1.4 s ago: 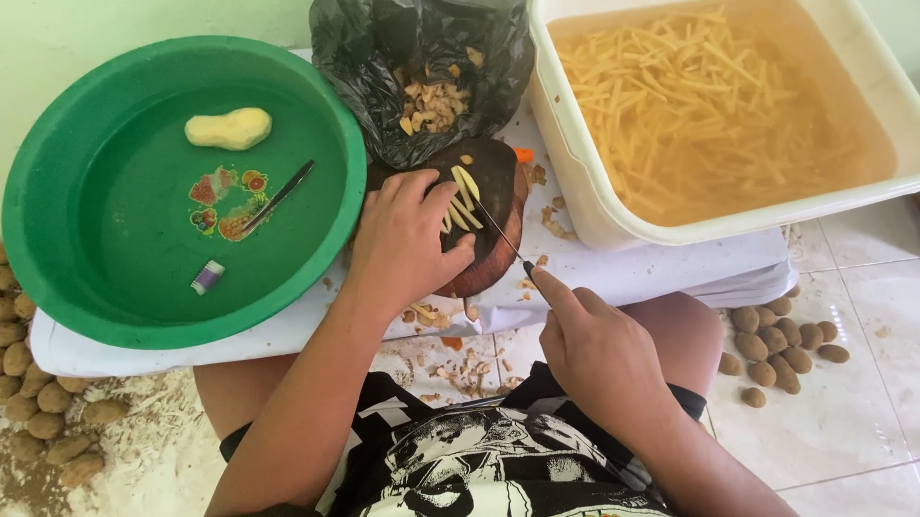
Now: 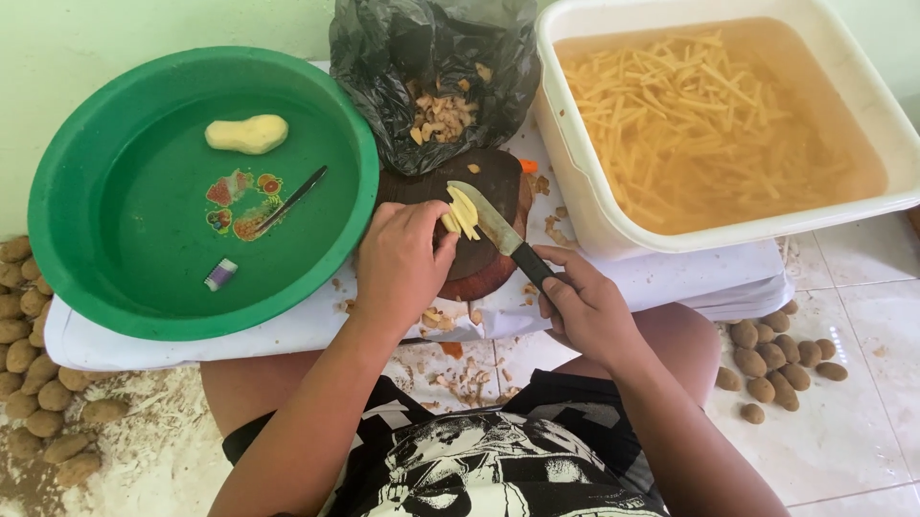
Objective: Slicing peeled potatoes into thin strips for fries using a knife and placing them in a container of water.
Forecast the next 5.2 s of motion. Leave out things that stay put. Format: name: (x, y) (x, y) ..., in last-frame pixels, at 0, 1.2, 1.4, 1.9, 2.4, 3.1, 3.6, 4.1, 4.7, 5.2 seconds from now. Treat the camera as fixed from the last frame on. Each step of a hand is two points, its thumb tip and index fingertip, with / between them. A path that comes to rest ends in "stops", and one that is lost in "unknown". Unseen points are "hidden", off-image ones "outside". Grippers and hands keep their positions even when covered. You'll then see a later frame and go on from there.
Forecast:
black-handled kitchen knife: (509, 241) (735, 161) (756, 162) (805, 136) (860, 45) (855, 60) (858, 65) (856, 68) (847, 67) (845, 69)
small bunch of potato strips: (461, 214) (701, 82) (709, 98) hidden hidden hidden hidden hidden hidden hidden
handful of potato strips: hidden hidden hidden hidden hidden hidden (696, 196) (739, 99) (713, 93) (718, 88)
left hand: (452, 237)/(446, 211) (655, 110)/(687, 95) (649, 96)/(687, 103) (627, 140)/(644, 134) (639, 231)/(738, 167) (683, 141)/(734, 99) (659, 199)/(698, 184) (704, 97)/(757, 100) (689, 99)/(717, 99) (694, 103)/(721, 96)
right hand: (552, 284)/(532, 256) (770, 233)/(752, 178) (797, 221)/(771, 177) (842, 200)/(825, 149) (884, 89)/(882, 55) (881, 102)/(869, 75) (884, 107)/(871, 80) (881, 109)/(870, 84) (874, 107)/(853, 83) (874, 110)/(852, 84)

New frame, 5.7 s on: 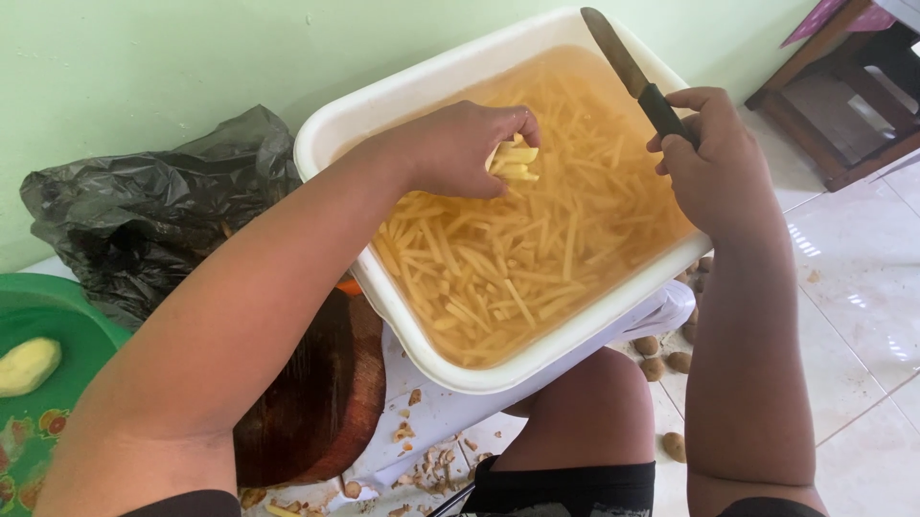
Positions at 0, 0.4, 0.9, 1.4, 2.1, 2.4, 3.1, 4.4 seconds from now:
black-handled kitchen knife: (644, 90) (637, 99) (635, 102) (636, 100) (639, 106) (639, 109) (637, 113) (666, 87)
handful of potato strips: (513, 159) (482, 171) hidden hidden hidden hidden hidden hidden
left hand: (496, 189)/(525, 155) (453, 240)/(484, 158) (531, 259)/(593, 205) (440, 278)/(425, 215) (464, 175)/(491, 165) (478, 143)/(471, 143) (499, 297)/(509, 238) (574, 184)/(579, 132)
right hand: (683, 145)/(671, 109) (679, 150)/(661, 114) (677, 152)/(660, 116) (681, 151)/(662, 115) (685, 152)/(665, 116) (683, 154)/(665, 119) (675, 161)/(665, 115) (702, 140)/(688, 103)

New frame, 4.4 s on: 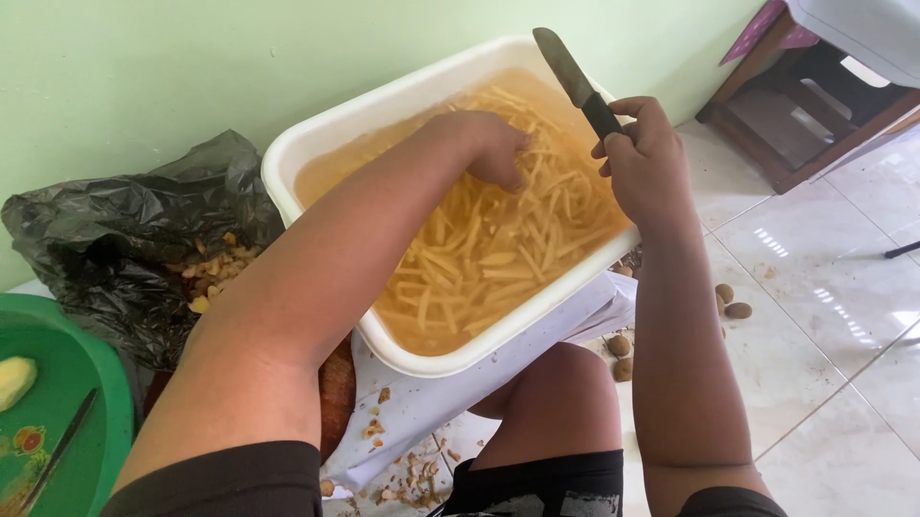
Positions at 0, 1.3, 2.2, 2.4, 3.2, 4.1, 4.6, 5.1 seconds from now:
black-handled kitchen knife: (588, 101) (558, 103) (584, 118) (583, 117) (592, 113) (598, 101) (556, 158) (350, 386)
long peeled potato: (10, 382) (10, 382) (11, 404) outside outside outside (241, 370) (270, 363)
left hand: (520, 189)/(525, 144) (167, 275)/(245, 245) (16, 463)/outside outside outside outside (250, 416)/(229, 342) (271, 414)/(238, 356)
right hand: (621, 144)/(610, 114) (586, 143)/(588, 115) (615, 156)/(610, 125) (613, 153)/(610, 123) (621, 150)/(618, 118) (623, 140)/(624, 109) (569, 255)/(593, 185) (402, 445)/(390, 382)

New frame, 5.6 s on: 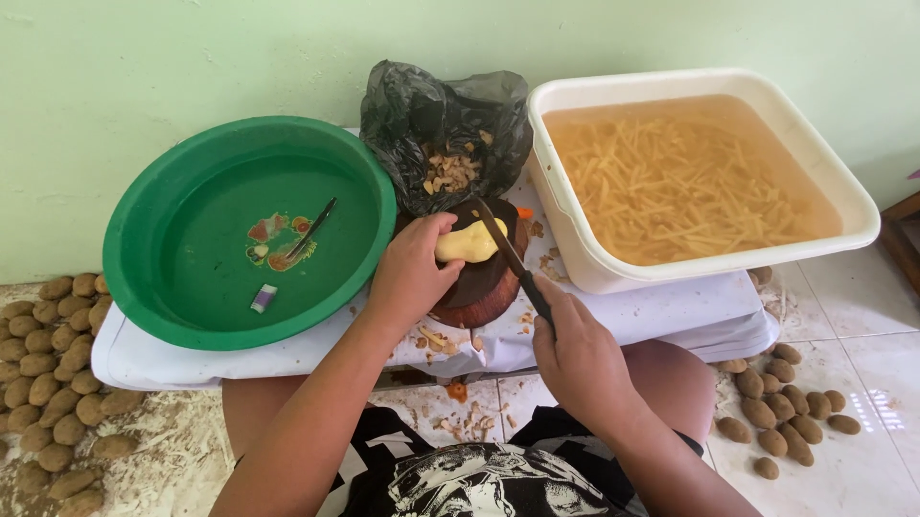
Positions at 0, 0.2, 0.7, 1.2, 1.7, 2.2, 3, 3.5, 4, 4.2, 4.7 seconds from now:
black-handled kitchen knife: (519, 267) (500, 269) (496, 268) (515, 257) (516, 255) (490, 257) (485, 252) stops
left hand: (459, 266)/(451, 220) (460, 266)/(453, 225) (464, 266)/(454, 230) (478, 268)/(458, 236) (479, 271)/(470, 239) (477, 268)/(460, 227) (480, 270)/(462, 227) (480, 270)/(465, 229) (481, 268)/(464, 229) (479, 266)/(463, 227) (490, 245)/(473, 194)
right hand: (542, 317)/(540, 276) (526, 326)/(520, 282) (522, 326)/(514, 283) (537, 315)/(535, 268) (536, 311)/(533, 267) (514, 320)/(505, 270) (509, 326)/(503, 276) (511, 332)/(504, 279) (508, 327)/(501, 280) (504, 328)/(496, 278) (511, 325)/(502, 274)

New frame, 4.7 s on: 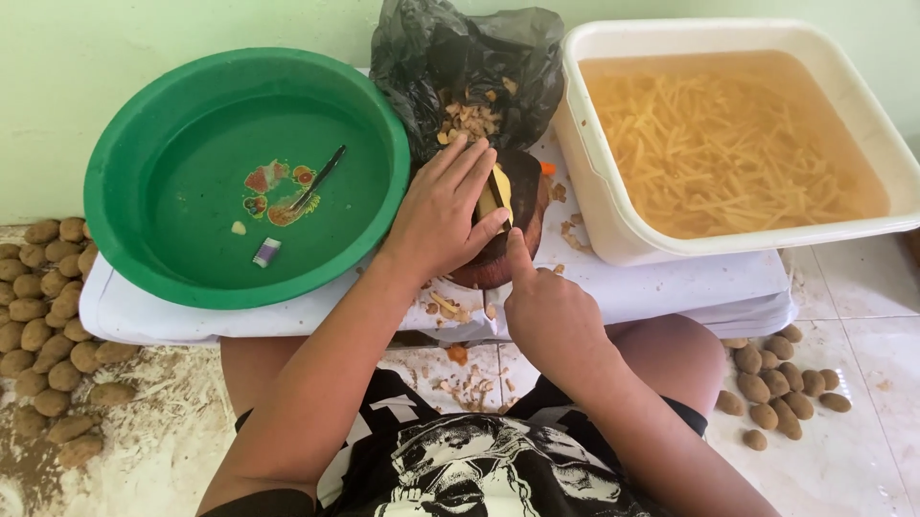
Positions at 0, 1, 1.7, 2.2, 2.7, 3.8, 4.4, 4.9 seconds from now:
long peeled potato: (493, 194) (491, 191) (493, 202) (493, 202) (494, 213) (493, 200) (494, 199) (503, 194)
left hand: (510, 210)/(493, 152) (521, 205)/(493, 154) (595, 123)/(557, 82) (602, 112)/(563, 58) (559, 129)/(523, 119) (541, 118)/(512, 109) (499, 99)/(499, 120) (524, 182)/(503, 159)
right hand: (525, 297)/(518, 243) (537, 289)/(524, 235) (540, 298)/(522, 233) (541, 301)/(524, 239) (537, 303)/(518, 241) (540, 298)/(514, 235) (535, 284)/(532, 210) (541, 254)/(544, 255)

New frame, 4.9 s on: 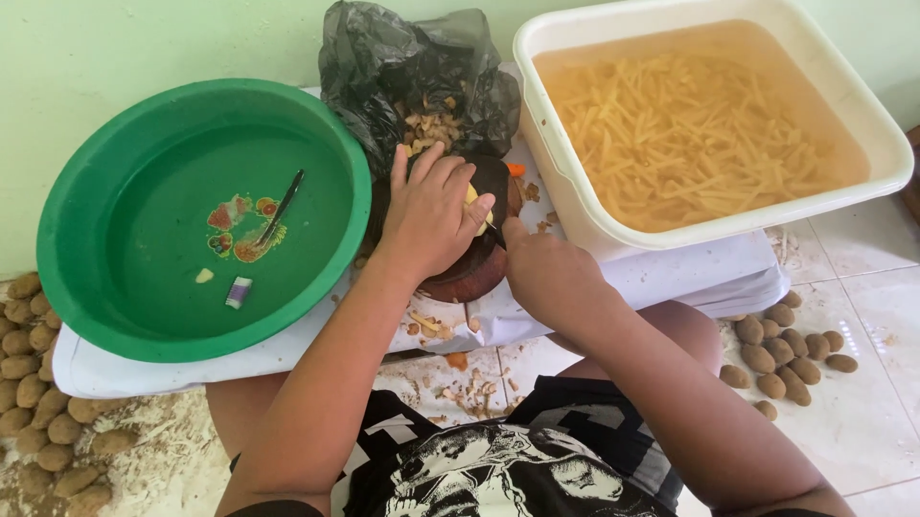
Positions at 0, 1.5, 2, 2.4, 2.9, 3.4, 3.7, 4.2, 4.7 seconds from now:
black-handled kitchen knife: (492, 230) (493, 225) (469, 241) (466, 241) (459, 249) (460, 252) (460, 247) stops
long peeled potato: (473, 207) (449, 246) (440, 235) stops
left hand: (492, 192)/(470, 169) (480, 267)/(440, 236) (461, 270)/(430, 220) (458, 258)/(430, 227) (454, 258)/(431, 226) (454, 261)/(431, 229) (461, 261)/(432, 225) (458, 261)/(430, 225) (452, 260)/(428, 226)
right hand: (521, 261)/(524, 262) (515, 262)/(517, 250) (503, 288)/(496, 253) (505, 299)/(492, 249) (508, 322)/(487, 257) (510, 316)/(499, 284) (500, 308)/(499, 292) (493, 300)/(489, 289) (496, 288)/(498, 281)

